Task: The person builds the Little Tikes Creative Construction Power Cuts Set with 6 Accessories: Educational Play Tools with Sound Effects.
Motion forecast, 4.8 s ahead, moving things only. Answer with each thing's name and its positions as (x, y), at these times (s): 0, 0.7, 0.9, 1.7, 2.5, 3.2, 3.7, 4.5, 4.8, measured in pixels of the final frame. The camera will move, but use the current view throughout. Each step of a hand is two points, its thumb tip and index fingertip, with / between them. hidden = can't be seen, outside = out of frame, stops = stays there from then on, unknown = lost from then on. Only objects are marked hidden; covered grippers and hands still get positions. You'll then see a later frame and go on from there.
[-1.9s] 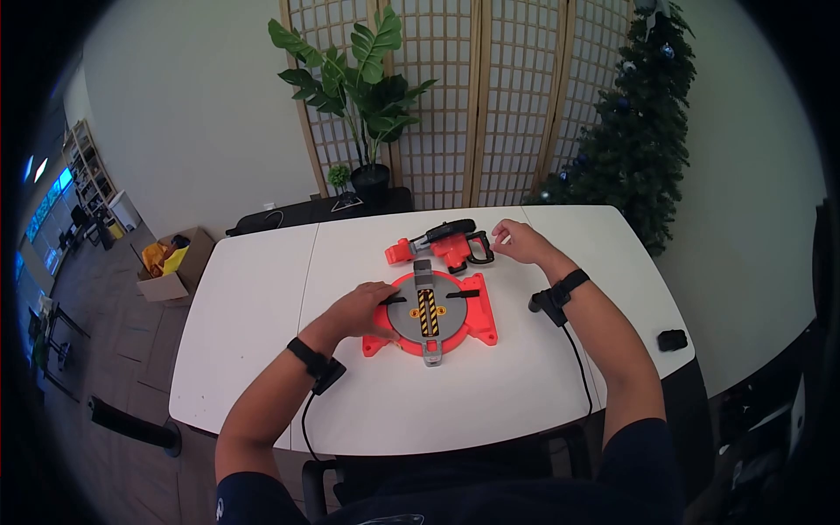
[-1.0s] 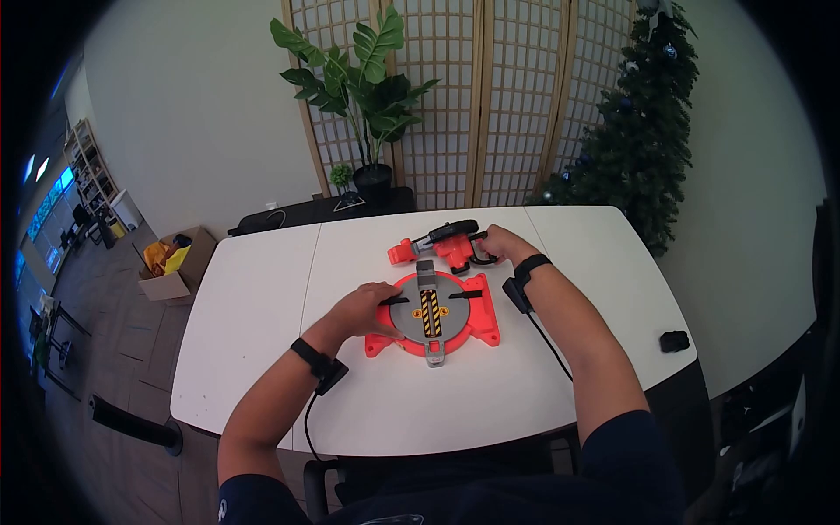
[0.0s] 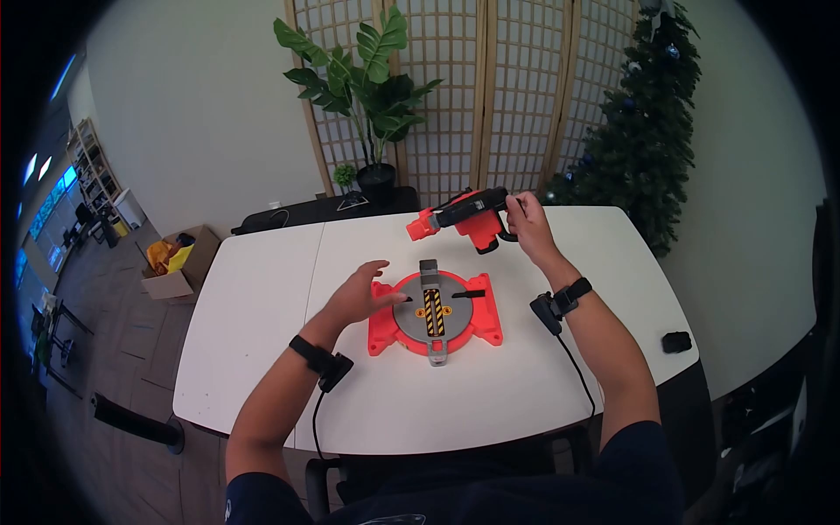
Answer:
black and orange toy saw head with handle: (467, 217) (449, 254) (450, 246) (447, 254) (442, 247) (429, 249) (433, 251) (442, 260) (443, 260)
left hand: (403, 301)/(388, 264) (421, 269)/(414, 251) (422, 262)/(414, 246) (421, 256)/(412, 253) (424, 264)/(425, 247) (417, 270)/(424, 253) (426, 276)/(433, 247) (413, 287)/(404, 255) (421, 290)/(424, 258)
right hand: (506, 194)/(507, 202) (467, 245)/(490, 241) (470, 234)/(492, 233) (467, 297)/(486, 246) (455, 237)/(476, 225) (436, 236)/(452, 225) (443, 234)/(458, 227) (467, 229)/(461, 231) (471, 231)/(462, 232)

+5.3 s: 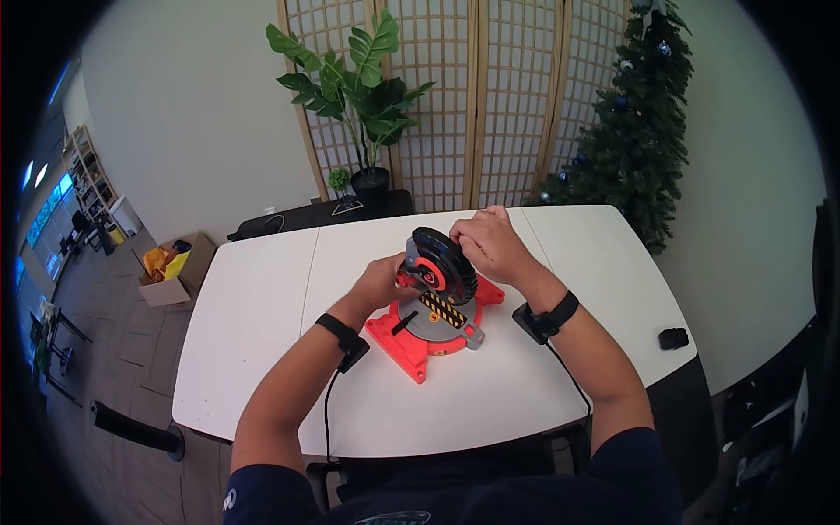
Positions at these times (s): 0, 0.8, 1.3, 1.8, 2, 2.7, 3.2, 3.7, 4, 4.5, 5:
orange and gray toy miter saw base: (437, 314) (437, 314) (437, 314) (437, 314) (437, 314) (437, 314) (437, 314) (437, 314) (439, 311) (434, 292) (431, 287)
black and orange toy saw head with handle: (441, 265) (440, 268) (449, 283) (451, 290) (451, 290) (449, 284) (444, 264) (445, 263) (445, 263) (435, 246) (432, 241)
small black screw knob: hidden hidden hidden (537, 297) (537, 297) (537, 297) (537, 297) (533, 301) (527, 299) (497, 291) (479, 310)
left hand: (417, 292)/(416, 264) (415, 289)/(415, 266) (408, 297)/(414, 251) (406, 293)/(414, 252) (414, 292)/(414, 260) (412, 287)/(413, 261) (413, 291)/(403, 259) (421, 349)/(397, 295) (427, 358)/(401, 295) (410, 329)/(399, 272) (409, 325)/(397, 268)
right hand: (464, 238)/(460, 240) (460, 243)/(461, 244) (473, 287)/(480, 275) (475, 311)/(485, 290) (473, 313)/(485, 290) (478, 301)/(485, 278) (521, 259)/(521, 222) (531, 310)/(528, 290) (524, 307)/(523, 292) (485, 298)/(498, 286) (473, 320)/(481, 300)

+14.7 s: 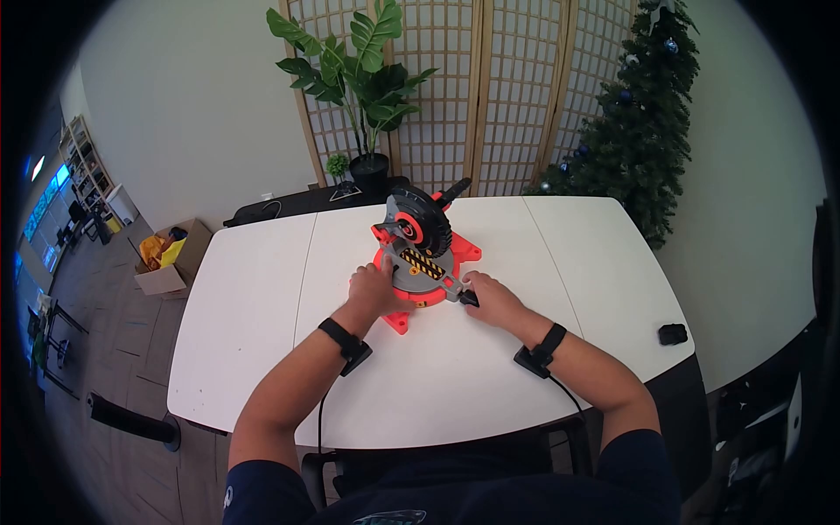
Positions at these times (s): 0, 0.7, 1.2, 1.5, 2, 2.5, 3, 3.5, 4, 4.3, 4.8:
right hand: (466, 306)/(466, 278) (466, 306)/(468, 280) (467, 307)/(469, 283) (468, 305)/(469, 281) (466, 304)/(470, 278) (464, 308)/(468, 282) (462, 306)/(472, 291) stops

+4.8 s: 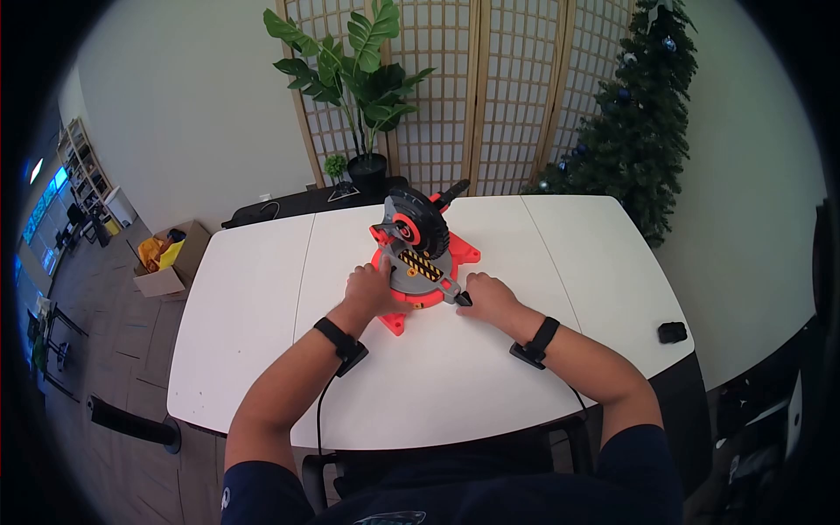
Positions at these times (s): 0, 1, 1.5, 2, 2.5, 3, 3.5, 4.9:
orange and gray toy miter saw base: (419, 268) (418, 269) (417, 269) (417, 270) (417, 271) (424, 275) (434, 287) (433, 293)
black and orange toy saw head with handle: (416, 222) (416, 222) (416, 222) (416, 222) (416, 222) (425, 227) (436, 239) (432, 246)
small black screw knob: (463, 299) (463, 299) (463, 299) (463, 300) (463, 304) (463, 317) (450, 343) (442, 352)
right hand: (457, 306)/(472, 291) (459, 304)/(471, 293) (460, 304)/(470, 295) (460, 306)/(472, 295) (459, 299)/(466, 302) (476, 283)/(474, 247) (484, 301)/(474, 247) (480, 314)/(474, 256)

